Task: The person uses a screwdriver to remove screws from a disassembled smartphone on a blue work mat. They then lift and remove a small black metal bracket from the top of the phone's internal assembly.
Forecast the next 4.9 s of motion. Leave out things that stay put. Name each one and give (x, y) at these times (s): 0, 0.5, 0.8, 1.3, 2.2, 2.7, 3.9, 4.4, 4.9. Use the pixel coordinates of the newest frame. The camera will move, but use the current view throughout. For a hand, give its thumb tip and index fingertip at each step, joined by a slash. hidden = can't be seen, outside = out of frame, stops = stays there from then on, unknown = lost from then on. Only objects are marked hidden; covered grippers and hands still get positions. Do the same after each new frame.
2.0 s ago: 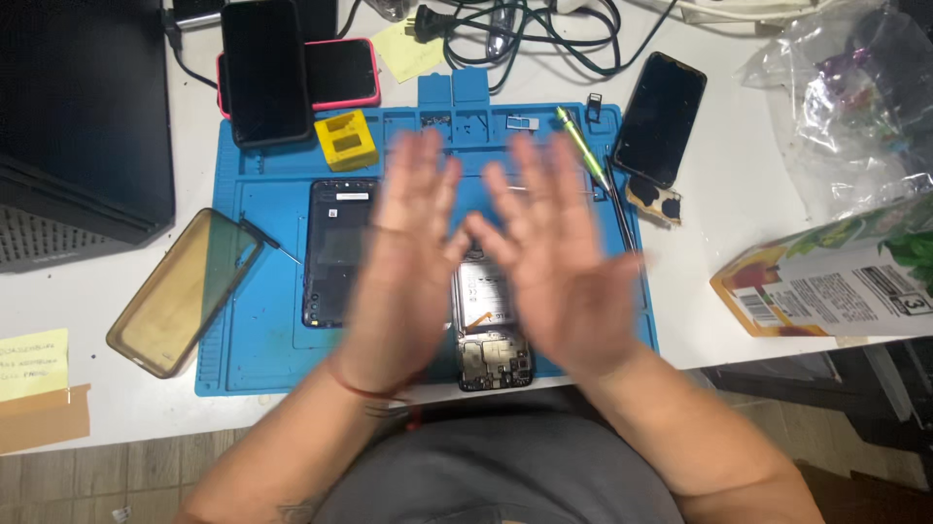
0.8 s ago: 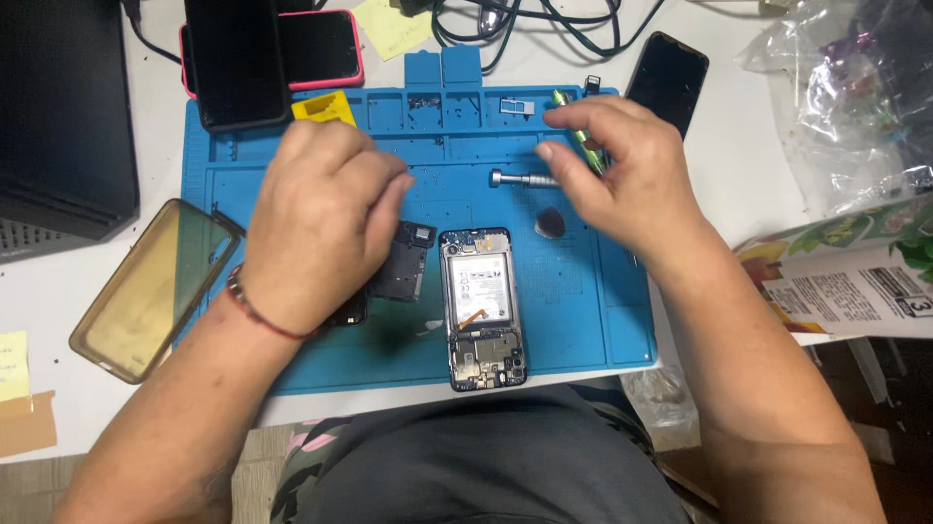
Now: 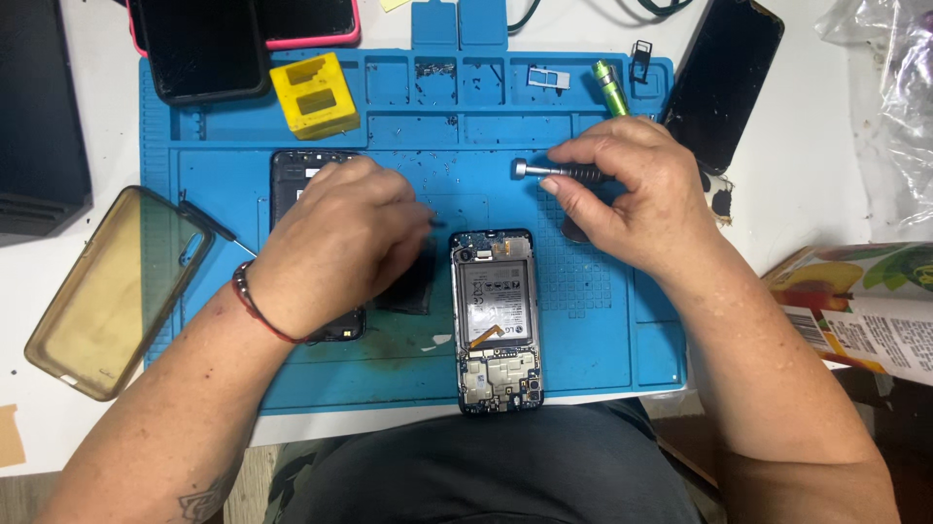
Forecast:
silver precision screwdriver: (566, 170) (566, 170) (566, 170) (566, 170) (566, 170) (566, 170) (357, 148) (377, 156) (367, 161)
small black bracket: (434, 226) (492, 251) (491, 242) (493, 244) (498, 243) (500, 243) hidden hidden hidden
left hand: (421, 231)/(423, 229) (474, 255)/(496, 237) (458, 243)/(475, 203) (458, 260)/(479, 240) (461, 285)/(477, 251) (476, 285)/(478, 254) outside/(820, 473) outside/(838, 487) outside
right hand: (548, 184)/(553, 153) (497, 257)/(496, 214) (516, 236)/(515, 215) (515, 240)/(525, 236) (514, 245)/(524, 237) (521, 243)/(534, 222) (366, 165)/(353, 142) (381, 170)/(369, 136) (375, 175)/(358, 139)

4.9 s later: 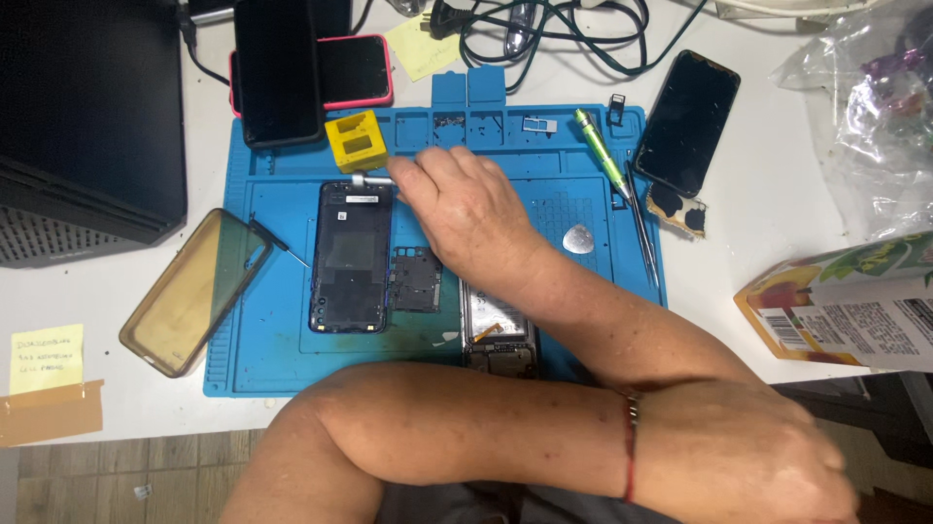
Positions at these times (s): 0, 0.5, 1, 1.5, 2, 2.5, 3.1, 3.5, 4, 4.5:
left hand: outside outside/(873, 481) outside/(852, 476) (869, 516)/(851, 489) outside/(860, 488) outside/(819, 497) outside/(853, 509) outside outside/(844, 517) outside/(869, 484)

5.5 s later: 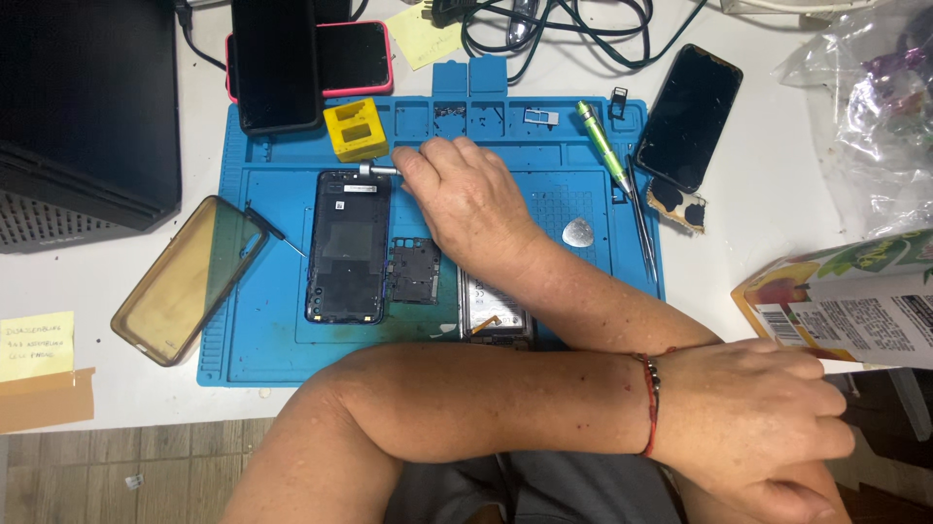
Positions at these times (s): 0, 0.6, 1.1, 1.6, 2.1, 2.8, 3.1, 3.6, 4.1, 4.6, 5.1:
silver precision screwdriver: (404, 172) (407, 165) (409, 163) (409, 165) (446, 128) (526, 175) (512, 185) (506, 189) (521, 187) (541, 180) (540, 181)
left hand: (818, 507)/(807, 449) (830, 516)/(804, 462) (833, 520)/(795, 473) (832, 515)/(791, 465) (634, 374)/(620, 377) (504, 344)/(514, 345) (498, 341)/(514, 327) (496, 329)/(507, 317) (499, 337)/(502, 313) (511, 335)/(505, 280) (513, 334)/(504, 275)
right hand: (406, 183)/(400, 155) (410, 175)/(402, 148) (412, 173)/(405, 145) (413, 172)/(406, 145) (447, 142)/(445, 111) (507, 190)/(506, 175) (493, 201)/(491, 179) (482, 206)/(484, 185) (498, 203)/(499, 184) (526, 201)/(522, 174) (526, 207)/(522, 177)

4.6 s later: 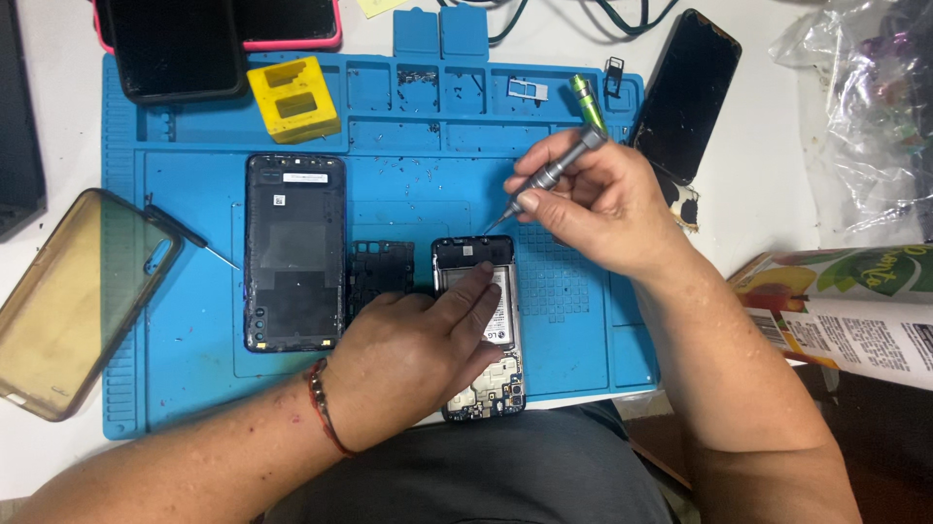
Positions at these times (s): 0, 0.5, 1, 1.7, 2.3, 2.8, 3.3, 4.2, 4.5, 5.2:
silver precision screwdriver: (544, 178) (537, 175) (532, 177) (528, 194) (509, 219) (513, 201) (522, 198) (519, 209) (552, 174) (521, 174)
left hand: (500, 351)/(493, 290) (501, 349)/(491, 283) (495, 350)/(492, 283) (497, 349)/(491, 282) (505, 273)/(493, 239) (522, 222)/(518, 207) (524, 216)/(522, 208) (510, 222)/(540, 117) (480, 210)/(497, 180) (459, 319)/(471, 256)
right hand: (524, 202)/(520, 170) (519, 206)/(515, 169) (514, 206)/(510, 169) (504, 222)/(501, 191) (473, 244)/(508, 223) (489, 245)/(498, 216) (488, 236)/(523, 216) (491, 238)/(495, 189) (510, 202)/(521, 194) (489, 185)/(490, 165)

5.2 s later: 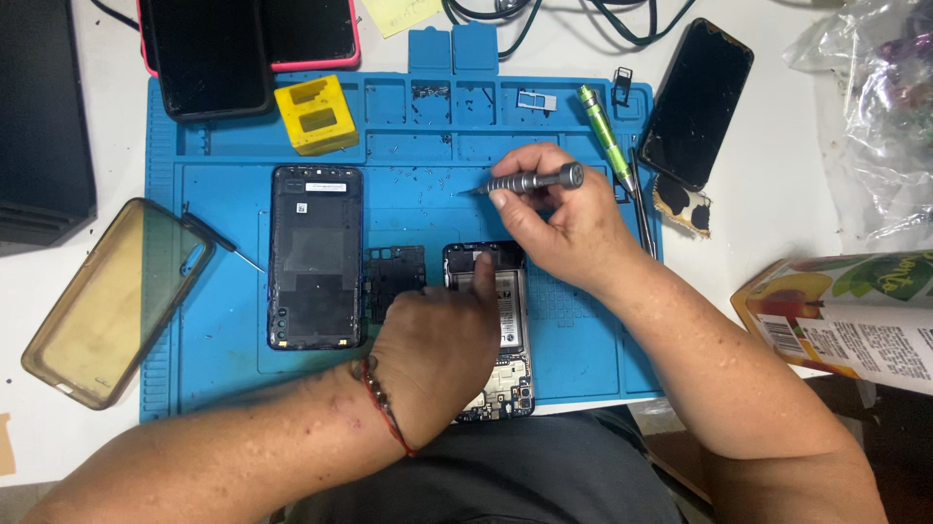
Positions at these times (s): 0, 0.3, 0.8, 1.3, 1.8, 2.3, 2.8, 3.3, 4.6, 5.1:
silver precision screwdriver: (525, 182) (516, 190) (493, 218) (509, 207) (574, 181) (568, 181) (567, 180) (556, 205) (579, 205) (570, 209)
left hand: (467, 322)/(480, 262) (476, 316)/(486, 267) (475, 317)/(486, 270) (479, 312)/(485, 279) (472, 313)/(504, 264) (474, 313)/(503, 262) (472, 317)/(503, 263) (473, 312)/(504, 262) (484, 269)/(514, 246) (482, 269)/(510, 243)
right hand: (494, 192)/(495, 174) (488, 205)/(487, 185) (469, 234)/(461, 208) (484, 225)/(480, 202) (552, 196)/(546, 196) (545, 199)/(538, 198) (546, 199)/(538, 199) (520, 240)/(530, 226) (540, 222)/(541, 222) (538, 229)/(538, 226)

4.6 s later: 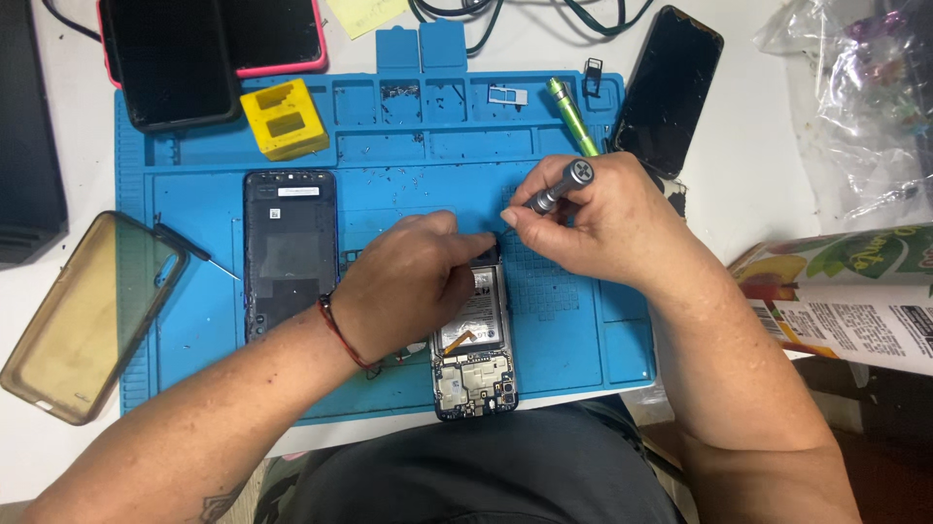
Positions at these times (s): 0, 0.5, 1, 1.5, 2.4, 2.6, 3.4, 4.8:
silver precision screwdriver: (550, 196) (542, 201) (536, 210) (538, 211) (526, 207) (527, 204) (525, 217) (537, 203)
left hand: (463, 265)/(493, 241) (461, 265)/(489, 238) (461, 267)/(489, 242) (460, 261)/(486, 245) (507, 249)/(502, 231) (503, 229)/(507, 229) (517, 246)/(513, 236) (486, 250)/(486, 248)
right hand: (513, 215)/(513, 215) (511, 222)/(511, 219) (507, 222)/(509, 220) (506, 226)/(508, 226) (484, 220)/(529, 220) (487, 215)/(529, 227) (499, 244)/(509, 217) (494, 215)/(549, 213)

